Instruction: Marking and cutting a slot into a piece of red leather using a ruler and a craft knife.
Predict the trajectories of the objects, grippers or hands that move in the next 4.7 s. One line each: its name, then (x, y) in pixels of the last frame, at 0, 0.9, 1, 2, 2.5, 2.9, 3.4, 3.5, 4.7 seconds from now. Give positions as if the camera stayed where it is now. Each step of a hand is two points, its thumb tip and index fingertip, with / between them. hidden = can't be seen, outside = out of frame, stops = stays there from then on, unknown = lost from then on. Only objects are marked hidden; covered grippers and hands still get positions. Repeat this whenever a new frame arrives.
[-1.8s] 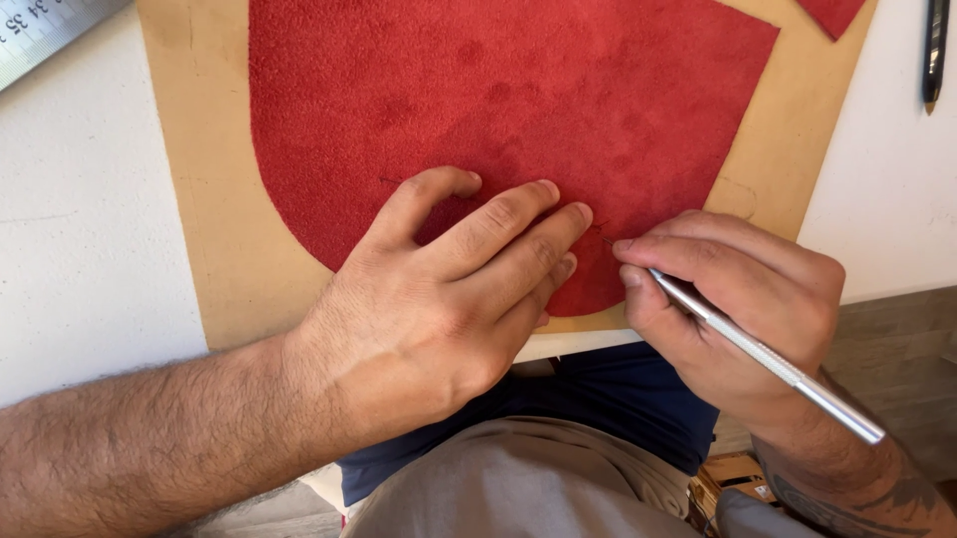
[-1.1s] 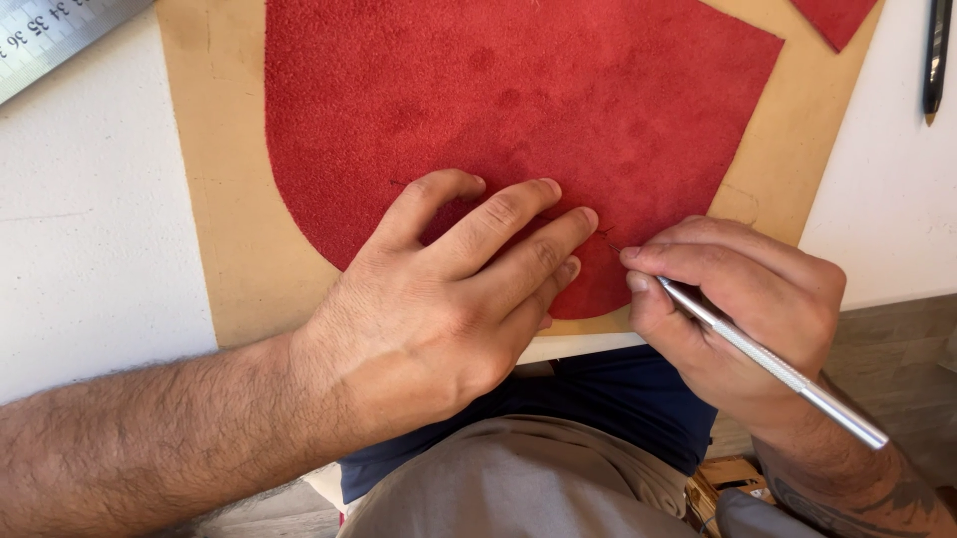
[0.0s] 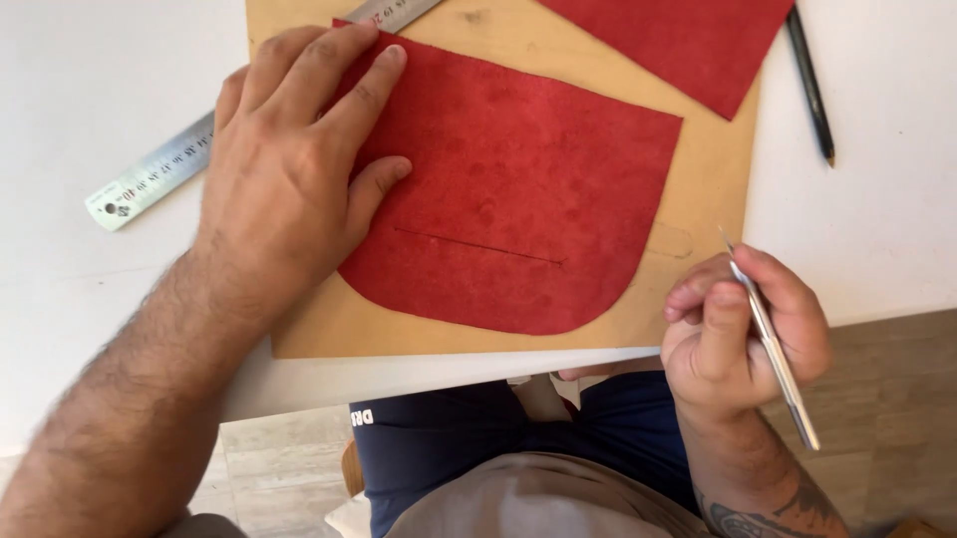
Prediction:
red leather piece with slit: (501, 187) (544, 252) (543, 248) (522, 185) (534, 237) (523, 240) (522, 230) stops
silver craft knife: (769, 339) (880, 357) (874, 359) (812, 326) (811, 268) (698, 54) (702, 85) (701, 90) (692, 133)
left hand: (400, 167)/(390, 49) (473, 387)/(451, 286) (494, 394)/(447, 274) (612, 375)/(544, 215) (555, 271)/(517, 228) (539, 127)/(580, 57) (546, 95)/(569, 61) stops
right hand: (727, 285)/(740, 254) (863, 302)/(831, 260) (867, 308)/(821, 265) (751, 277)/(731, 257) (696, 232)/(702, 224) (612, 112)/(605, 107) (603, 125)/(603, 121) (599, 126)/(601, 123) (585, 153)/(596, 133)

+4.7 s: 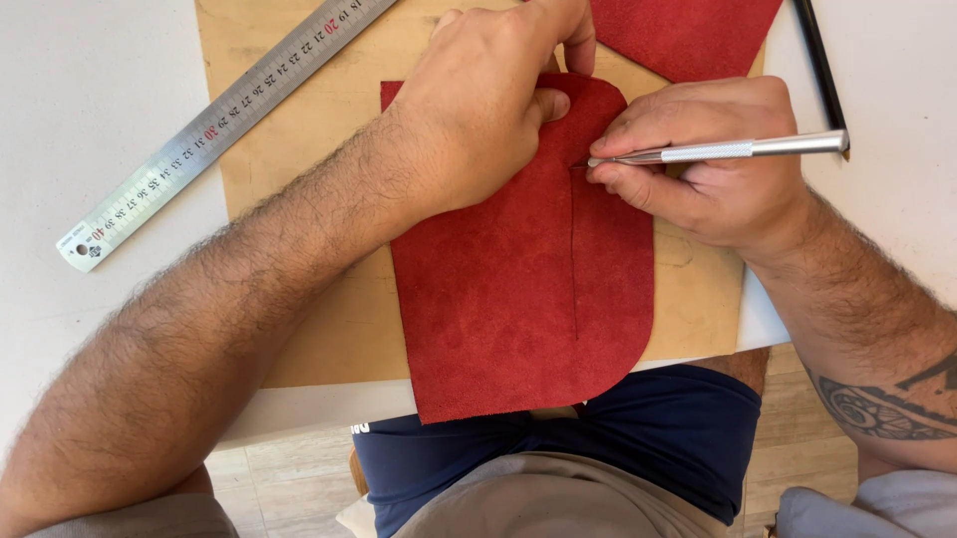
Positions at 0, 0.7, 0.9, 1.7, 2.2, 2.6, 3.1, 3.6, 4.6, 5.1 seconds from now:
red leather piece with slit: (526, 251) (543, 270) (539, 272) (533, 266) (532, 264) stops
silver craft knife: (709, 151) (684, 215) (672, 222) (665, 236) (657, 235) (651, 243) (668, 253) (682, 281) (732, 378) (750, 399)
left hand: (546, 103)/(570, 69) (509, 174)/(503, 124) (513, 172)/(506, 117) (510, 170)/(524, 107) (507, 168)/(531, 113) (494, 159)/(529, 130) (497, 160)/(516, 158) (492, 156)/(510, 158) (497, 162)/(523, 145) (498, 168)/(524, 139)
right hand: (588, 174)/(600, 151) (585, 190)/(579, 195) (572, 186)/(567, 193) (567, 196)/(569, 200) (558, 196)/(558, 198) (560, 199)/(562, 199) (581, 207)/(570, 209) (590, 226)/(580, 234) (637, 319)/(641, 319) (658, 340)/(658, 338)

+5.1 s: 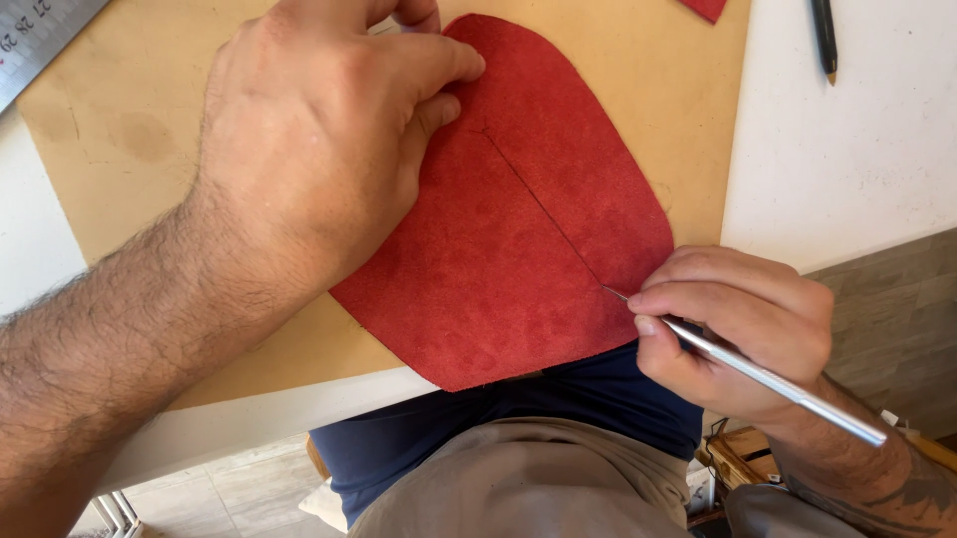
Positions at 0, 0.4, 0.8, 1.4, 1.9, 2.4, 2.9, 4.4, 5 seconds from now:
red leather piece with slit: (501, 221) (471, 181) (431, 128) (424, 119) stops
silver craft knife: (745, 365) (805, 356) (780, 250) (740, 247) (733, 256) (728, 263) (725, 262) (727, 272) (724, 272)
right hand: (639, 305)/(637, 302) (687, 308)/(685, 293) (627, 223)/(628, 222) (599, 219)/(608, 217) (597, 221)/(605, 217) (589, 229)/(601, 222) (592, 221)/(594, 218) (596, 217)/(599, 221) (600, 215)/(602, 225)

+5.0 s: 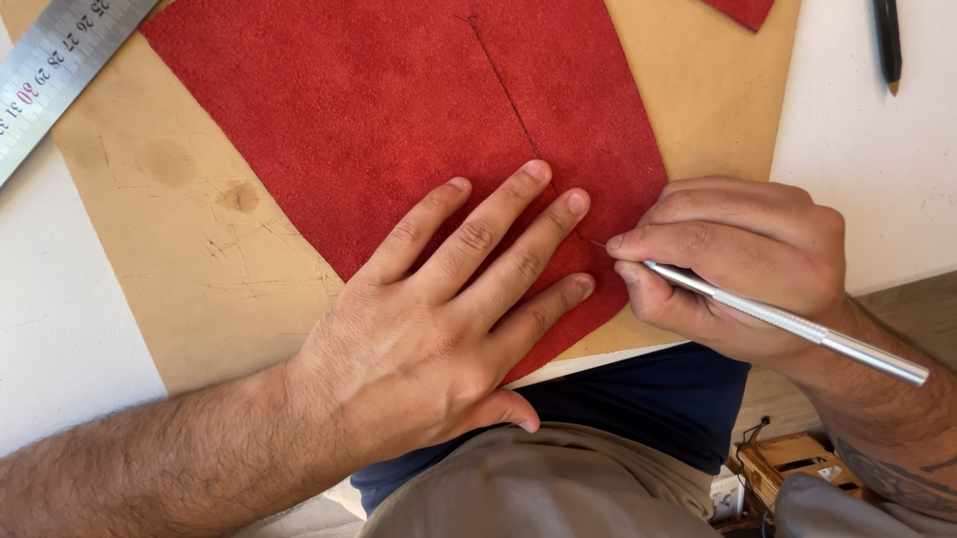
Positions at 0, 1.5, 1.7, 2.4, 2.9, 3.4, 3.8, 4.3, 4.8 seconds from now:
red leather piece with slit: (431, 138) (446, 162) (467, 196) (479, 217) (484, 225) stops
silver craft knife: (755, 308) (847, 320) (823, 339) (837, 284) (793, 262) (793, 262) (794, 269) (786, 276) (787, 278)
left hand: (566, 440)/(582, 268) (544, 396)/(587, 243) (604, 422)/(599, 239) (572, 385)/(596, 237) (594, 390)/(594, 235) (598, 388)/(594, 231) (594, 385)/(590, 230) (591, 382)/(584, 244) (597, 379)/(584, 250)
right hand: (621, 238)/(624, 249) (697, 254)/(707, 247) (687, 264)/(689, 252) (701, 213)/(704, 209) (668, 194)/(677, 196) (671, 188)/(673, 195) (666, 192)/(670, 194) (670, 186)/(663, 200) (678, 187)/(669, 200)

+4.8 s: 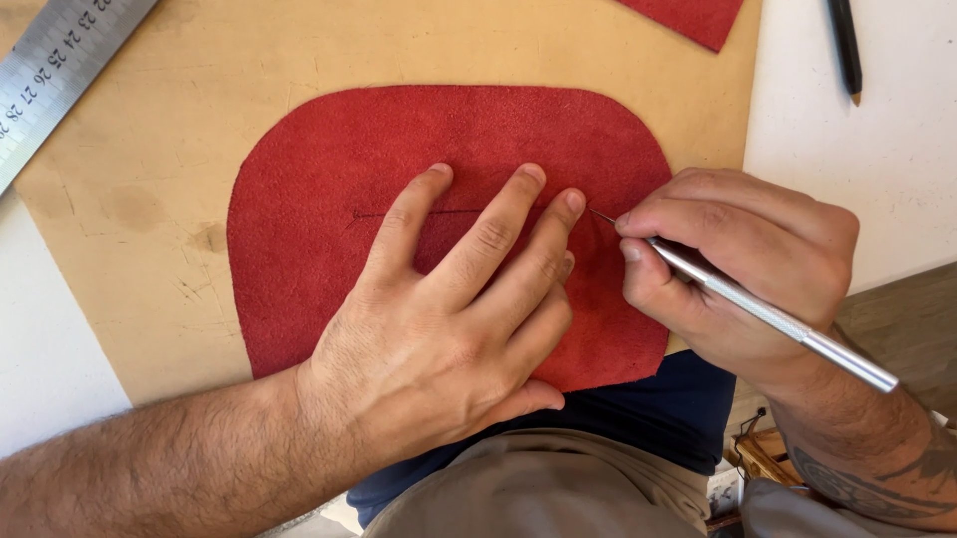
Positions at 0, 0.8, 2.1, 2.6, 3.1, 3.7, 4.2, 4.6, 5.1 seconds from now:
silver craft knife: (742, 297) (745, 306) (776, 200) (776, 205) (773, 161) (772, 164) (788, 189) (774, 269) (771, 269)
left hand: (569, 400)/(548, 274) (564, 397)/(548, 274) (570, 391)/(542, 267) (570, 392)/(540, 270) (579, 387)/(543, 269) (573, 381)/(545, 265) (577, 385)/(544, 269) (568, 383)/(548, 267) (563, 389)/(548, 266)
right hand: (635, 211)/(626, 223) (635, 217)/(630, 229) (626, 195)/(627, 192) (620, 193)/(624, 195) (613, 183)/(614, 186) (623, 174)/(627, 181) (645, 181)/(655, 181) (627, 211)/(638, 216) (619, 203)/(629, 214)

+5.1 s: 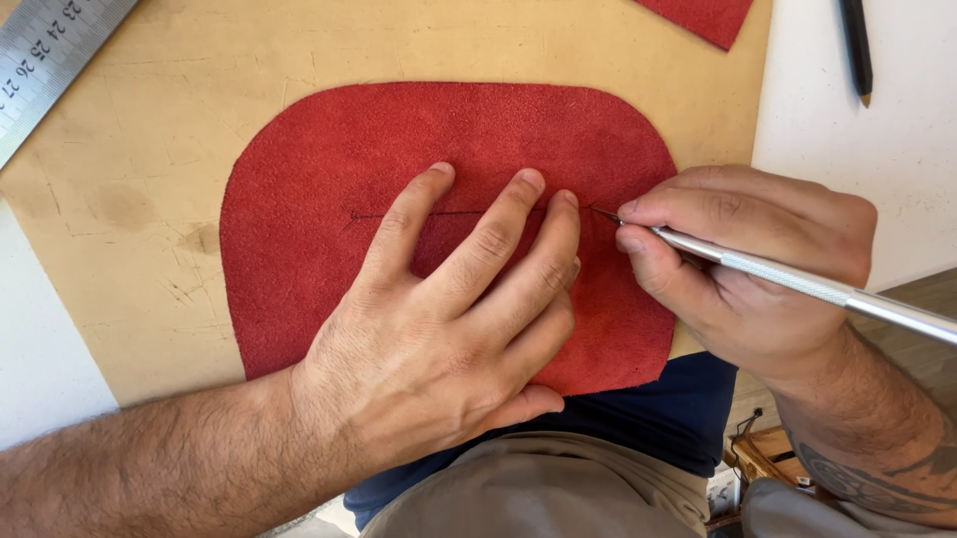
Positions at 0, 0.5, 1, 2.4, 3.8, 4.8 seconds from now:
red leather piece with slit: (447, 248) (447, 248) (447, 248) (447, 248) (465, 252) (403, 310)
silver craft knife: (781, 273) (775, 283) (784, 284) (771, 307) (910, 250) (638, 258)
left hand: (565, 393)/(552, 268) (582, 390)/(556, 272) (577, 394)/(555, 273) (566, 403)/(553, 276) (272, 256)/(215, 234) (257, 321)/(126, 134)
right hand: (625, 204)/(635, 215) (624, 211)/(632, 214) (633, 217)/(635, 219) (635, 234)/(637, 231) (881, 157)/(877, 117) (532, 253)/(595, 236)

